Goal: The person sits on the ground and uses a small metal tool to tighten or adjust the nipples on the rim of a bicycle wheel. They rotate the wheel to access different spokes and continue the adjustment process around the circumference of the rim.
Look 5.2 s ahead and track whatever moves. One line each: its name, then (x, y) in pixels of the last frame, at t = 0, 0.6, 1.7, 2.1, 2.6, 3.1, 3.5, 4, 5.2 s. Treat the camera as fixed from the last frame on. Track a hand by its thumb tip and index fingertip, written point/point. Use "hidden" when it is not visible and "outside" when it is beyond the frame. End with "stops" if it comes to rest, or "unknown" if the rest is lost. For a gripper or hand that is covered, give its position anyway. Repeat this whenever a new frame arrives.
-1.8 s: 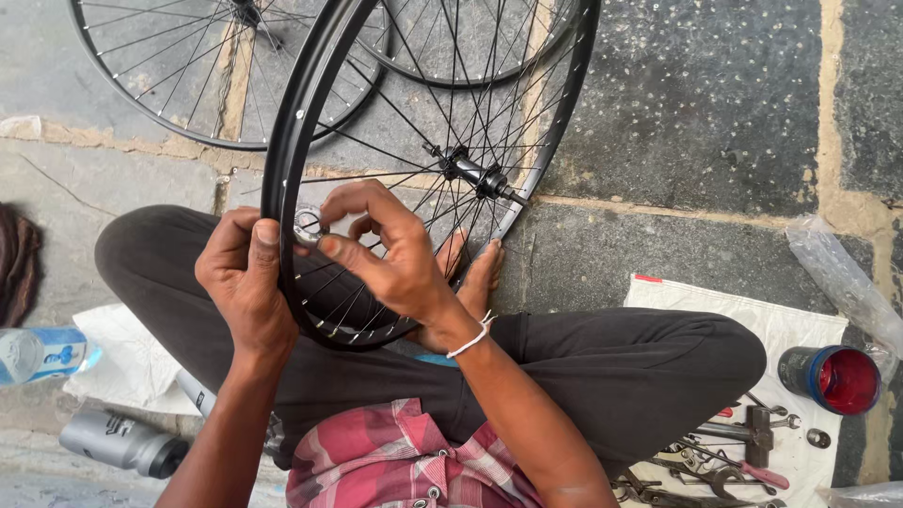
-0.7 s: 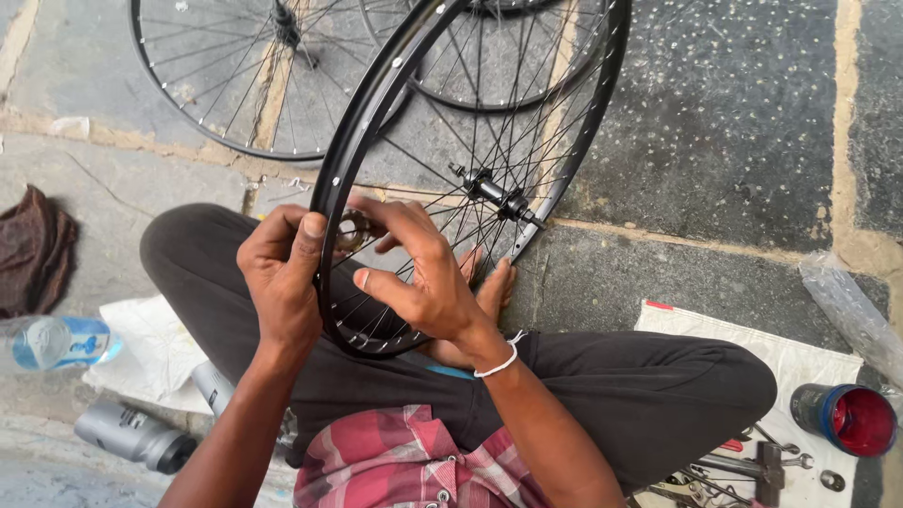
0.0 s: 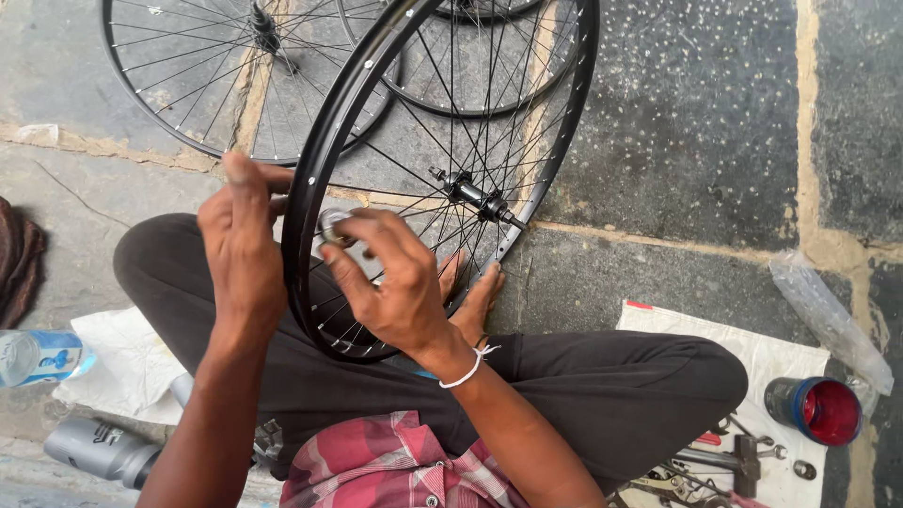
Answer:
black spoked bicycle wheel: (474, 196) (487, 192) (490, 190) (487, 187) (487, 186) (491, 184) (488, 186) (492, 187) (485, 187)
round metal spoke wrench: (333, 226) (338, 241) (388, 242) (344, 252) (345, 248) (376, 192) (341, 207) (346, 214) (340, 236)
left hand: (239, 166)/(303, 202) (298, 235)/(306, 244) (316, 237)/(338, 268) (307, 241)/(319, 248) (312, 230)/(326, 237) (316, 191)/(320, 202) (304, 194)/(313, 213) (311, 203)/(321, 195) (303, 226)/(313, 226)
right hand: (326, 249)/(341, 227) (350, 288)/(337, 215) (382, 254)/(391, 224) (362, 277)/(364, 251) (337, 273)/(352, 247) (368, 207)/(381, 176) (359, 219)/(345, 201) (342, 221)/(353, 188) (345, 278)/(342, 205)

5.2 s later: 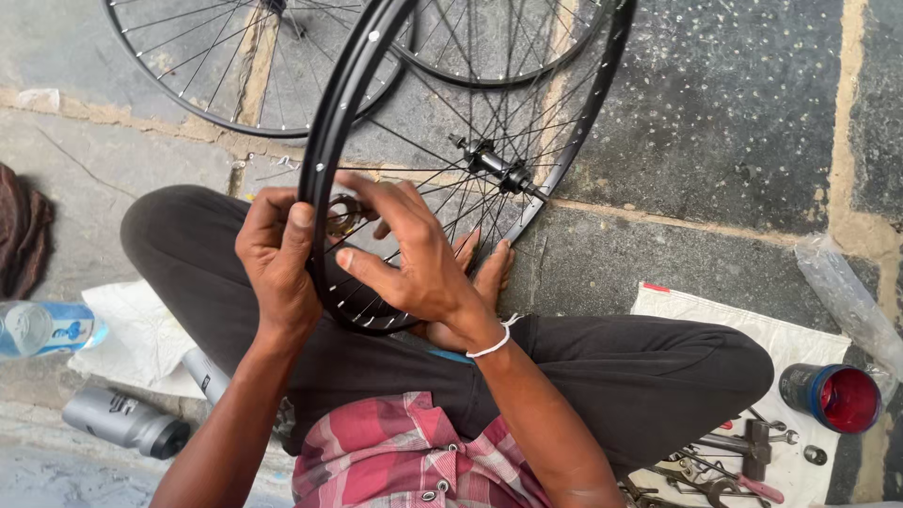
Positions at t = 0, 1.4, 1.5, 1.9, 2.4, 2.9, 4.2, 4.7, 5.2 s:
round metal spoke wrench: (343, 216) (343, 221) (338, 225) (340, 221) (336, 224) (358, 222) (349, 203) (345, 215) (381, 189)
left hand: (304, 205)/(314, 205) (304, 211)/(311, 219) (304, 208)/(314, 219) (304, 211)/(312, 209) (273, 182)/(309, 216) (310, 208)/(327, 236) (295, 202)/(313, 218) (309, 211)/(315, 209) (266, 130)/(321, 169)
right hand: (349, 260)/(345, 182) (356, 236)/(340, 206) (357, 240)/(353, 217) (359, 245)/(356, 218) (339, 238)/(348, 218) (369, 258)/(379, 209) (357, 235)/(349, 185) (346, 224)/(334, 175) (372, 204)/(388, 186)

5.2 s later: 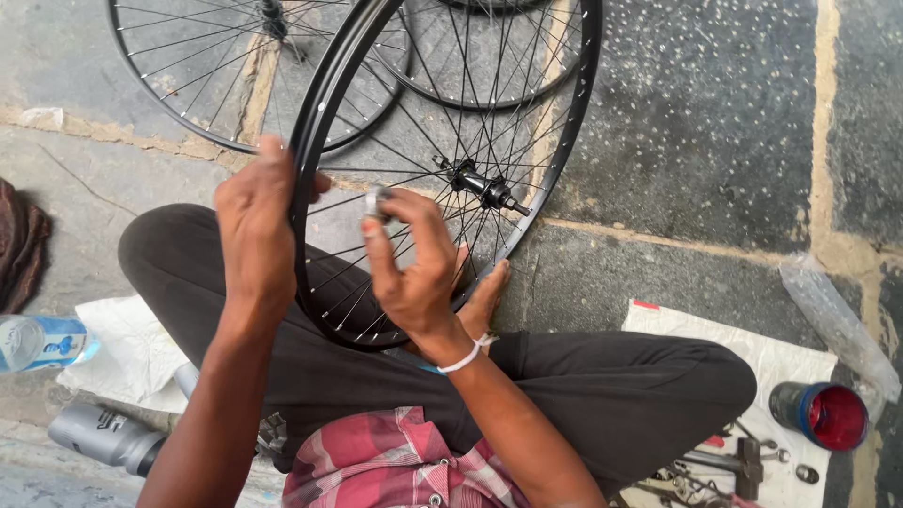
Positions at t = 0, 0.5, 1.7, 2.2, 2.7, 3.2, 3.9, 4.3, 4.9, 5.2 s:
black spoked bicycle wheel: (478, 183) (485, 174) (490, 174) (495, 177) (499, 178) (479, 176) (486, 175) (484, 174) (501, 181) (501, 184)
round metal spoke wrench: (377, 205) (350, 231) (379, 226) (346, 235) (352, 229) (407, 222) (344, 239) (347, 240) (384, 186) (351, 202)
left hand: (267, 149)/(319, 186) (306, 224)/(316, 235) (312, 207)/(330, 241) (310, 231)/(316, 227) (311, 221)/(321, 221) (299, 171)/(330, 205) (307, 226)/(322, 241) (307, 224)/(314, 233) (322, 187)/(330, 201) (317, 188)/(328, 193)
right hand: (368, 219)/(384, 202) (366, 272)/(357, 208) (362, 250)/(400, 213) (365, 245)/(351, 217) (348, 265)/(342, 209) (396, 241)/(426, 214) (358, 255)/(350, 229) (363, 274)/(353, 232) (377, 204)/(389, 164) (364, 227)/(344, 173)

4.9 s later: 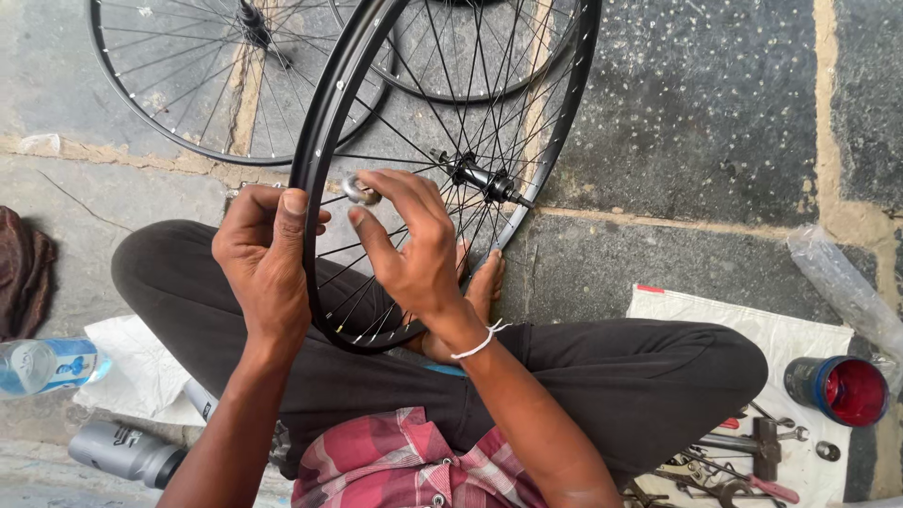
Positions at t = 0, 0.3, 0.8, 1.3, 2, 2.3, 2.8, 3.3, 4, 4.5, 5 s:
black spoked bicycle wheel: (478, 178) (479, 181) (476, 184) (448, 194) (475, 185) (480, 185) (478, 185) (480, 185) (479, 183) (483, 186) (464, 187)
round metal spoke wrench: (360, 190) (327, 209) (347, 214) (337, 215) (367, 231) (332, 246) (334, 250) (374, 236) (320, 236) (335, 238) (389, 235)
left hand: (295, 196)/(306, 209) (290, 197)/(303, 202) (313, 202)/(317, 197) (259, 166)/(285, 200) (298, 238)/(327, 264) (295, 237)/(312, 243) (296, 239)/(307, 231) (295, 226)/(325, 256) (282, 236)/(299, 244) (296, 234)/(305, 240) (284, 203)/(312, 237)
right hand: (353, 209)/(363, 168) (341, 233)/(318, 180) (332, 210)/(343, 177) (335, 220)/(338, 208) (361, 241)/(370, 207) (341, 275)/(328, 220) (339, 286)/(340, 238) (369, 259)/(392, 222) (328, 238)/(325, 216) (337, 278)/(331, 228) (379, 257)/(406, 225)

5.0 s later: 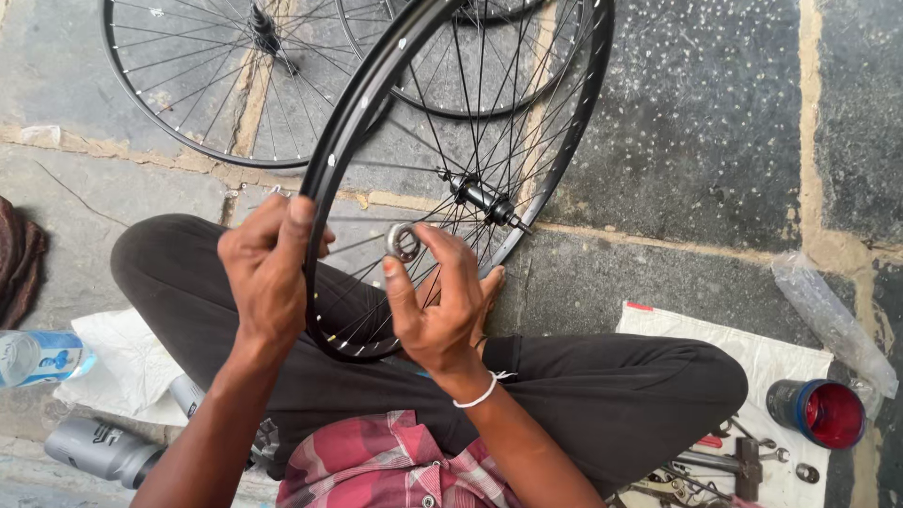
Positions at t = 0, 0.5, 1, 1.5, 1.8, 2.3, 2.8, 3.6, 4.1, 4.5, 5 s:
black spoked bicycle wheel: (480, 198) (489, 200) (490, 200) (491, 202) (492, 202) (498, 197) (502, 201) (494, 198) stops
round metal spoke wrench: (404, 241) (344, 254) (354, 254) (352, 257) (350, 252) (370, 225) (351, 242) (410, 232) (346, 239) (349, 237) (401, 236)
left hand: (301, 205)/(324, 238) (303, 246)/(322, 260) (312, 242)/(332, 248) (315, 246)/(320, 242) (317, 231)/(333, 242) (312, 233)/(335, 259) (313, 247)/(325, 231) (311, 218)/(338, 248) (310, 228)/(324, 236) (316, 227)/(327, 224) (312, 192)/(336, 226)
right hand: (391, 263)/(420, 232) (348, 284)/(328, 237) (347, 266)/(355, 212) (353, 257)/(368, 239) (341, 272)/(354, 253) (369, 245)/(372, 206) (357, 248)/(351, 207) (403, 257)/(425, 222) (372, 263)/(361, 236) (353, 273)/(360, 229) (388, 259)/(421, 224)

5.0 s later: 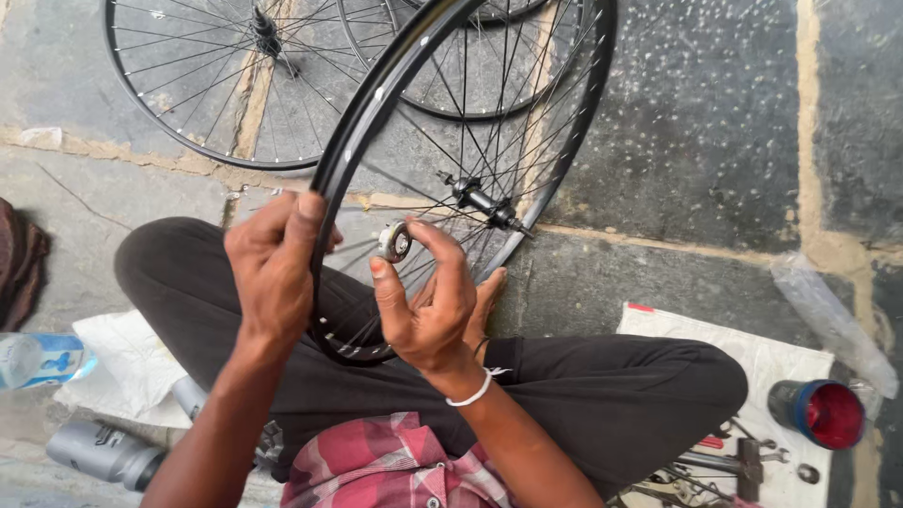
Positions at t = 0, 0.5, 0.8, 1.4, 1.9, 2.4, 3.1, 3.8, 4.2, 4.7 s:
round metal spoke wrench: (395, 241) (341, 255) (352, 258) (386, 262) (342, 261) (334, 260) (339, 257) (361, 233) (339, 240) (341, 238)
left hand: (309, 200)/(333, 234) (307, 247)/(314, 253) (317, 255)/(325, 245) (316, 191)/(341, 227) (302, 248)/(319, 269) (299, 250)/(309, 259) (298, 236)/(314, 238) (296, 234)/(323, 266) (302, 244)/(310, 243) (310, 235)/(316, 239)
right hand: (382, 265)/(415, 230) (353, 284)/(342, 231) (354, 265)/(351, 220) (375, 278)/(396, 255) (351, 301)/(343, 240) (345, 290)/(341, 252) (330, 282)/(344, 256) (362, 258)/(375, 222) (356, 282)/(336, 224) (350, 275)/(345, 228)

